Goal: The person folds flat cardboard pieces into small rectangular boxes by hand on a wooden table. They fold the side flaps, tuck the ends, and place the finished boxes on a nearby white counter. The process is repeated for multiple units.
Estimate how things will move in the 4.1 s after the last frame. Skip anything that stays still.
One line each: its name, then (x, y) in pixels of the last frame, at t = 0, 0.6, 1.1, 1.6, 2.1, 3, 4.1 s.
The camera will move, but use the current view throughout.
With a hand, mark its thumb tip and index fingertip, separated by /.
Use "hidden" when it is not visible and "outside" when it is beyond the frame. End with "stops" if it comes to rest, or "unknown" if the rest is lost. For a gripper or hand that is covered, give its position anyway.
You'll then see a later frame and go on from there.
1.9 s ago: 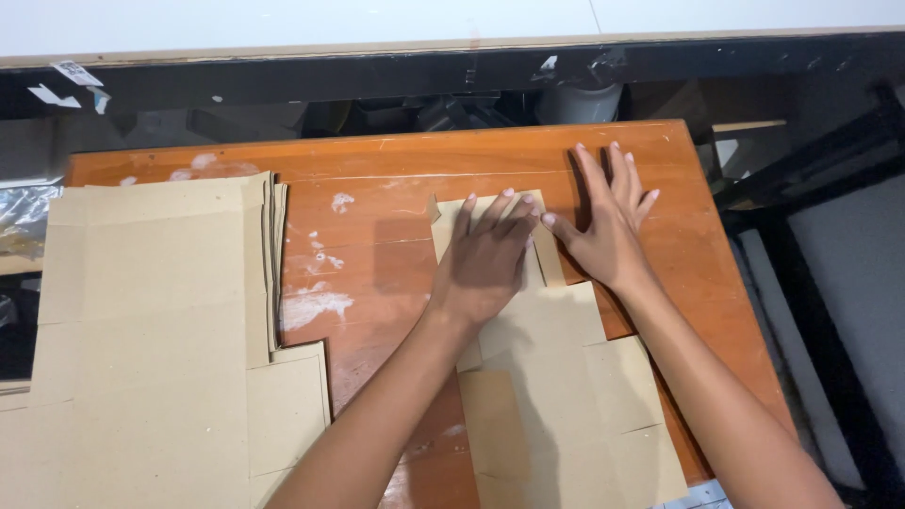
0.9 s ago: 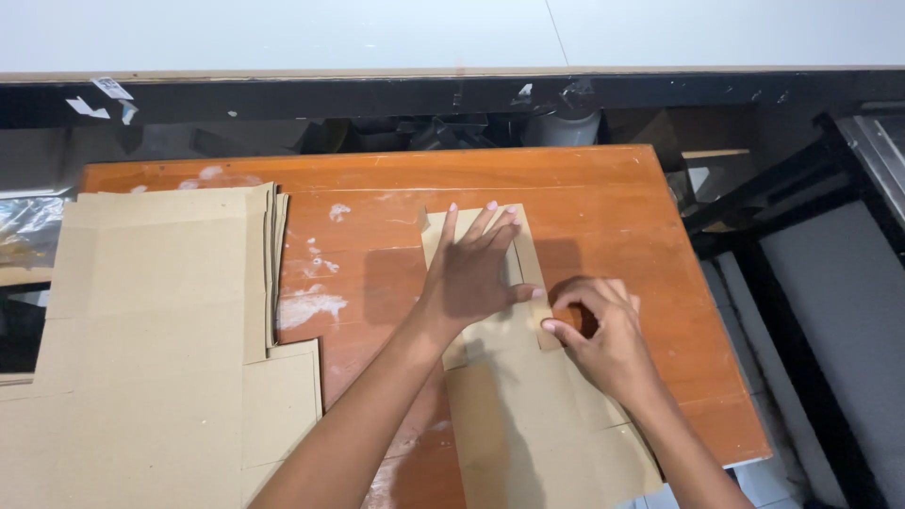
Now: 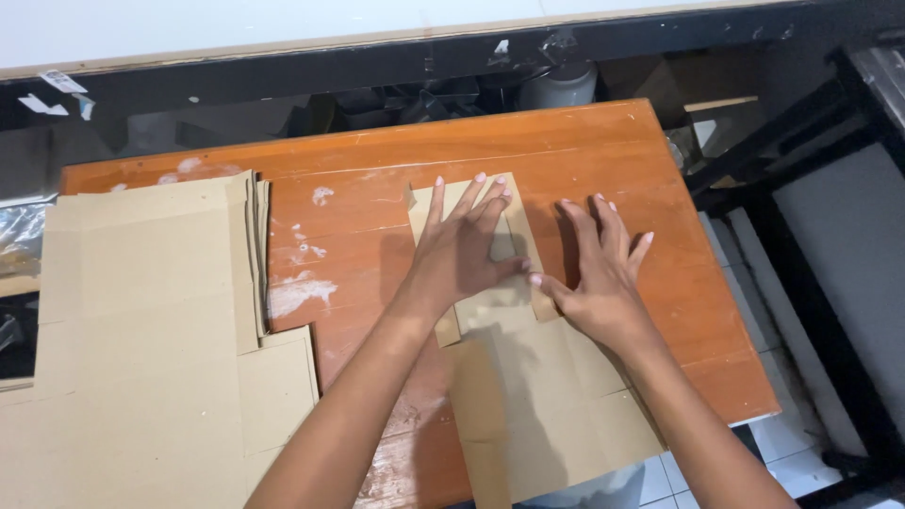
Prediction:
brown cardboard box blank / folded box: (518, 339) (525, 342) (502, 343) (501, 345) (502, 344) (505, 327) (530, 357)
left hand: (534, 265)/(508, 200) (532, 263)/(530, 201) (544, 339)/(569, 268) (546, 338)/(568, 270) (547, 335)/(563, 277) (546, 311)/(572, 277) (457, 393)/(513, 372)
right hand: (527, 279)/(560, 200) (643, 369)/(645, 322) (561, 365)/(563, 348) (558, 367)/(576, 268) (550, 354)/(591, 253) (569, 387)/(602, 301) outside/(587, 351)

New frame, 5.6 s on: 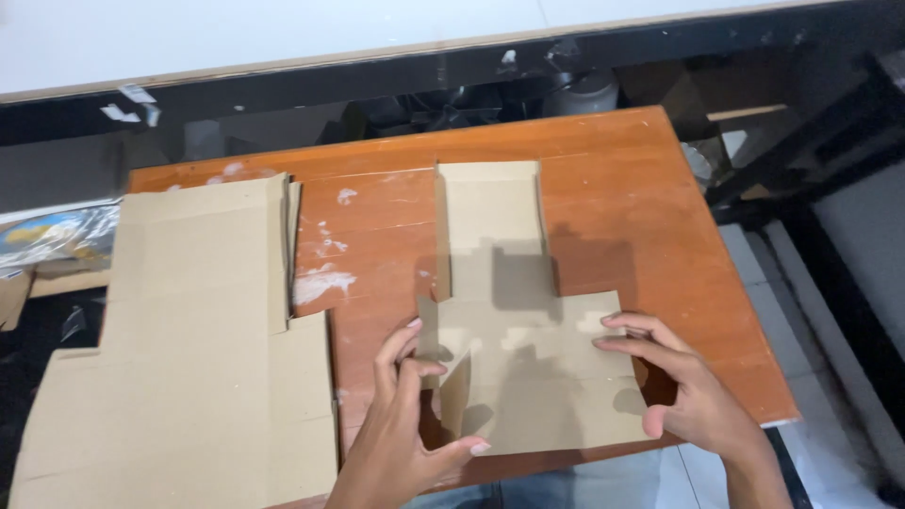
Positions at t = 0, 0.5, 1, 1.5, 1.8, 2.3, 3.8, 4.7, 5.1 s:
brown cardboard box blank / folded box: (506, 318) (509, 318) (519, 322) (527, 335) (529, 339) (530, 326) (516, 298) (490, 323) (507, 334)
left hand: (488, 442)/(446, 381) (448, 409)/(438, 380) (467, 411)/(442, 377) (476, 451)/(451, 366) (485, 404)/(420, 336) (471, 347)/(458, 291) (457, 310)/(451, 308) (391, 318)/(404, 284) (443, 377)/(418, 287)
right hand: (652, 425)/(596, 351) (642, 451)/(596, 333) (624, 369)/(602, 356) (617, 418)/(599, 379) (630, 398)/(608, 380) (647, 400)/(661, 325) (547, 279)/(542, 262) (558, 280)/(545, 261) (559, 290)/(549, 277)

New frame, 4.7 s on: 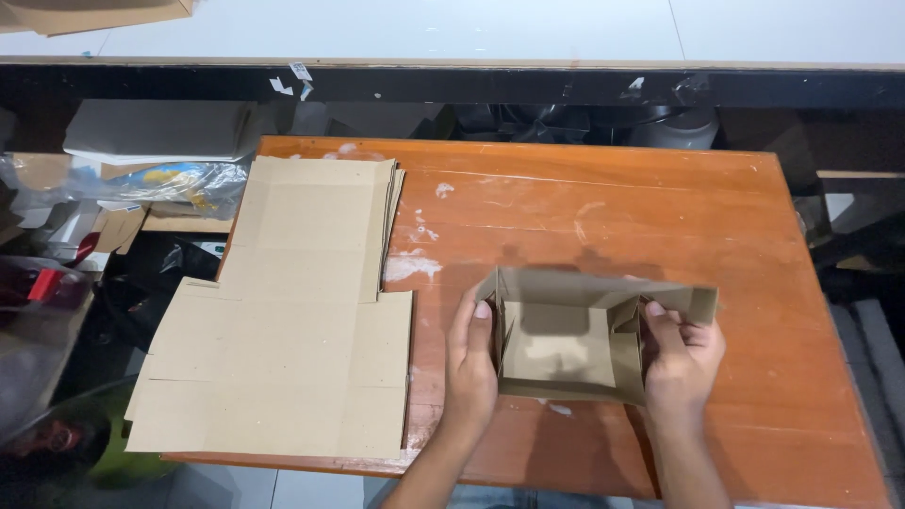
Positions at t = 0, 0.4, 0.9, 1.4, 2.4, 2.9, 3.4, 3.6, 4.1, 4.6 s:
brown cardboard box blank / folded box: (573, 332) (594, 345) (576, 350) (577, 352) (593, 340) (581, 337) (585, 336) (583, 336) (585, 334) (597, 329)
left hand: (482, 307)/(494, 279) (535, 369)/(516, 283) (507, 331)/(508, 289) (521, 337)/(515, 285) (509, 383)/(519, 319) (486, 355)/(504, 323) (505, 366)/(507, 323) (514, 362)/(506, 328) (518, 362)/(522, 333) (532, 364)/(525, 353)
right hand: (649, 304)/(636, 284) (649, 314)/(640, 299) (656, 386)/(668, 331) (663, 386)/(661, 369) (652, 369)/(672, 367) (654, 372)/(664, 373) (652, 375)/(663, 372) (649, 383)/(657, 373) (629, 396)/(650, 374) (641, 399)/(697, 271)

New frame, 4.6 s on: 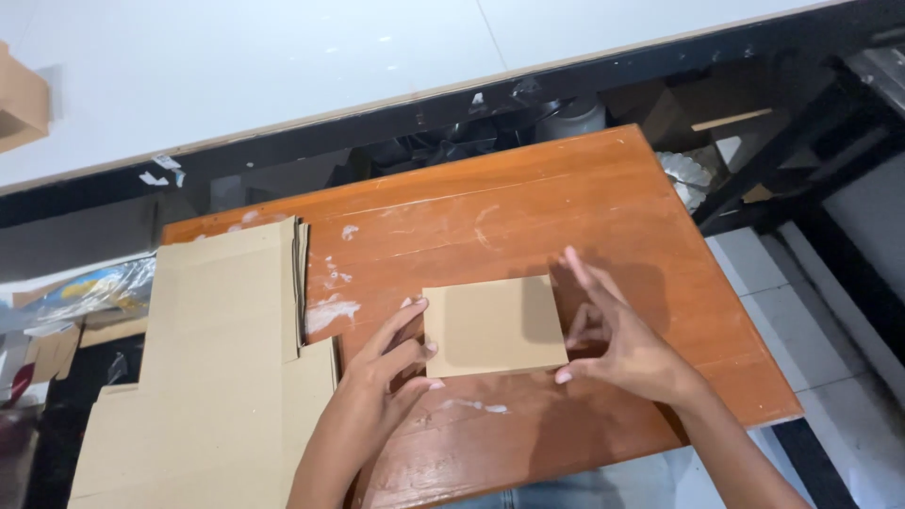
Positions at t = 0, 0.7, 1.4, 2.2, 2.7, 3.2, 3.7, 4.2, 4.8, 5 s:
brown cardboard box blank / folded box: (493, 327) (488, 330) (486, 328) (253, 100) (109, 51) (37, 67) outside outside (28, 101) (28, 101)
folded brown cardboard box: (20, 102) (20, 102) (20, 102) (20, 102) (20, 102) outside outside outside stops
left hand: (437, 377)/(430, 367) (441, 385)/(427, 350) (450, 399)/(444, 279) (154, 454)/(125, 408) outside outside outside outside (217, 504)/(231, 435) outside/(235, 457)
right hand: (553, 379)/(569, 249) (546, 390)/(537, 278) (539, 399)/(524, 247) (315, 147)/(250, 36) (138, 67)/outside (63, 85)/(19, 18) (6, 87)/outside (7, 98)/outside outside/(249, 461) (266, 486)/(277, 484)

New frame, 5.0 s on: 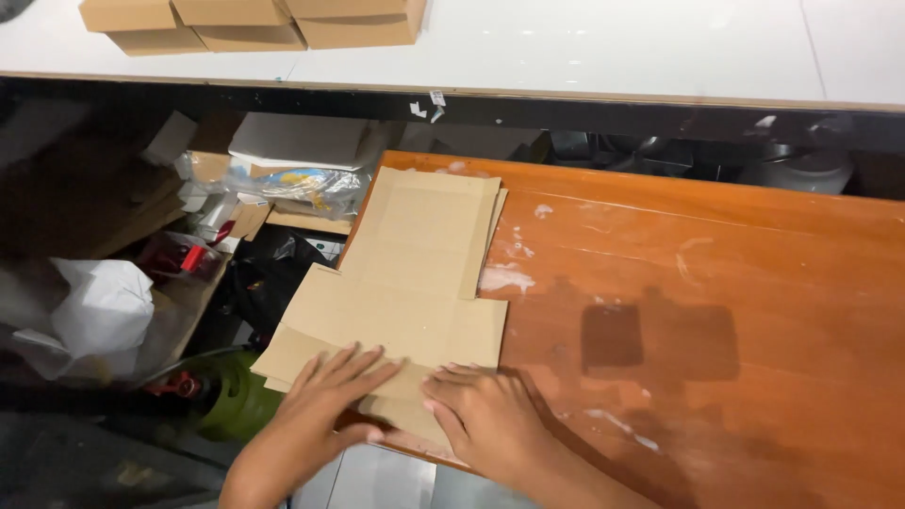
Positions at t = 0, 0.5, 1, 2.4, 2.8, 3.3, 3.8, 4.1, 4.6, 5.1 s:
flat brown cardboard box blank: (403, 297) (404, 294) (465, 315) (694, 359) stops
left hand: (379, 435)/(401, 362) (308, 369)/(309, 373) (346, 335)/(387, 324) (640, 412)/(647, 395) (652, 422)/(669, 378) (646, 416)/(671, 376) (647, 417)/(669, 375) (650, 417)/(669, 374) (646, 418)/(672, 374) (649, 421)/(660, 380)
right hand: (428, 399)/(433, 402) (455, 412)/(456, 415) (665, 365)/(622, 362) (712, 445)/(721, 404) (682, 434)/(695, 370) (762, 456)/(831, 378) (779, 475)/(873, 374) (640, 438)/(710, 335) (740, 453)/(823, 355) (684, 458)/(733, 362)

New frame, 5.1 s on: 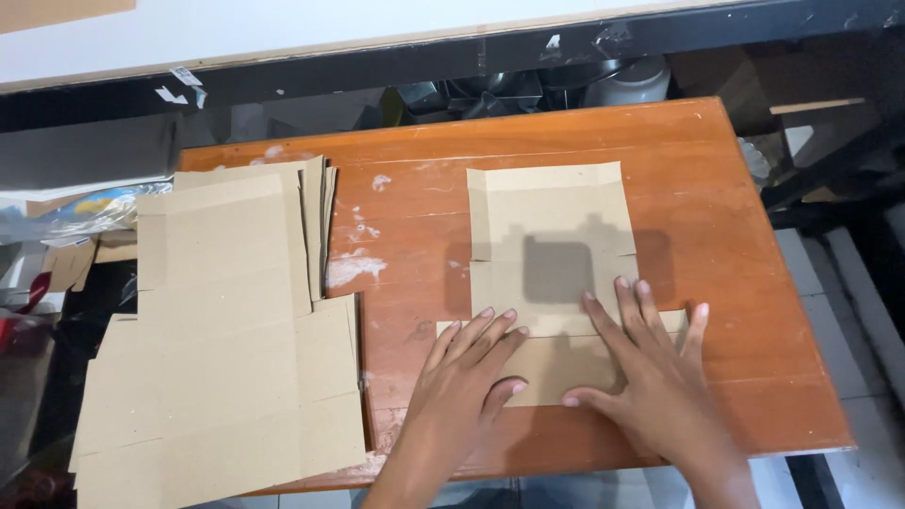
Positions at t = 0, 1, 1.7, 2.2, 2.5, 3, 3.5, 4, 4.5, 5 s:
flat brown cardboard box blank: (556, 300) (546, 318) (549, 297) (549, 294) (547, 295) (557, 291) (557, 302) (544, 322) (543, 322) (553, 309)
left hand: (521, 379)/(524, 334) (401, 311)/(483, 303) (489, 363)/(506, 318) (503, 369)/(507, 322) (480, 361)/(506, 320) (489, 366)/(511, 323) (557, 452)/(565, 419) (435, 419)/(439, 431) (495, 225)/(492, 156) (501, 215)/(497, 172)
right hand: (565, 396)/(585, 295) (645, 350)/(645, 348) (525, 368)/(532, 257) (496, 373)/(498, 269) (583, 365)/(603, 243) (532, 359)/(513, 246) (568, 300)/(549, 225) (612, 406)/(579, 373) (583, 454)/(543, 407) (495, 219)/(502, 157)

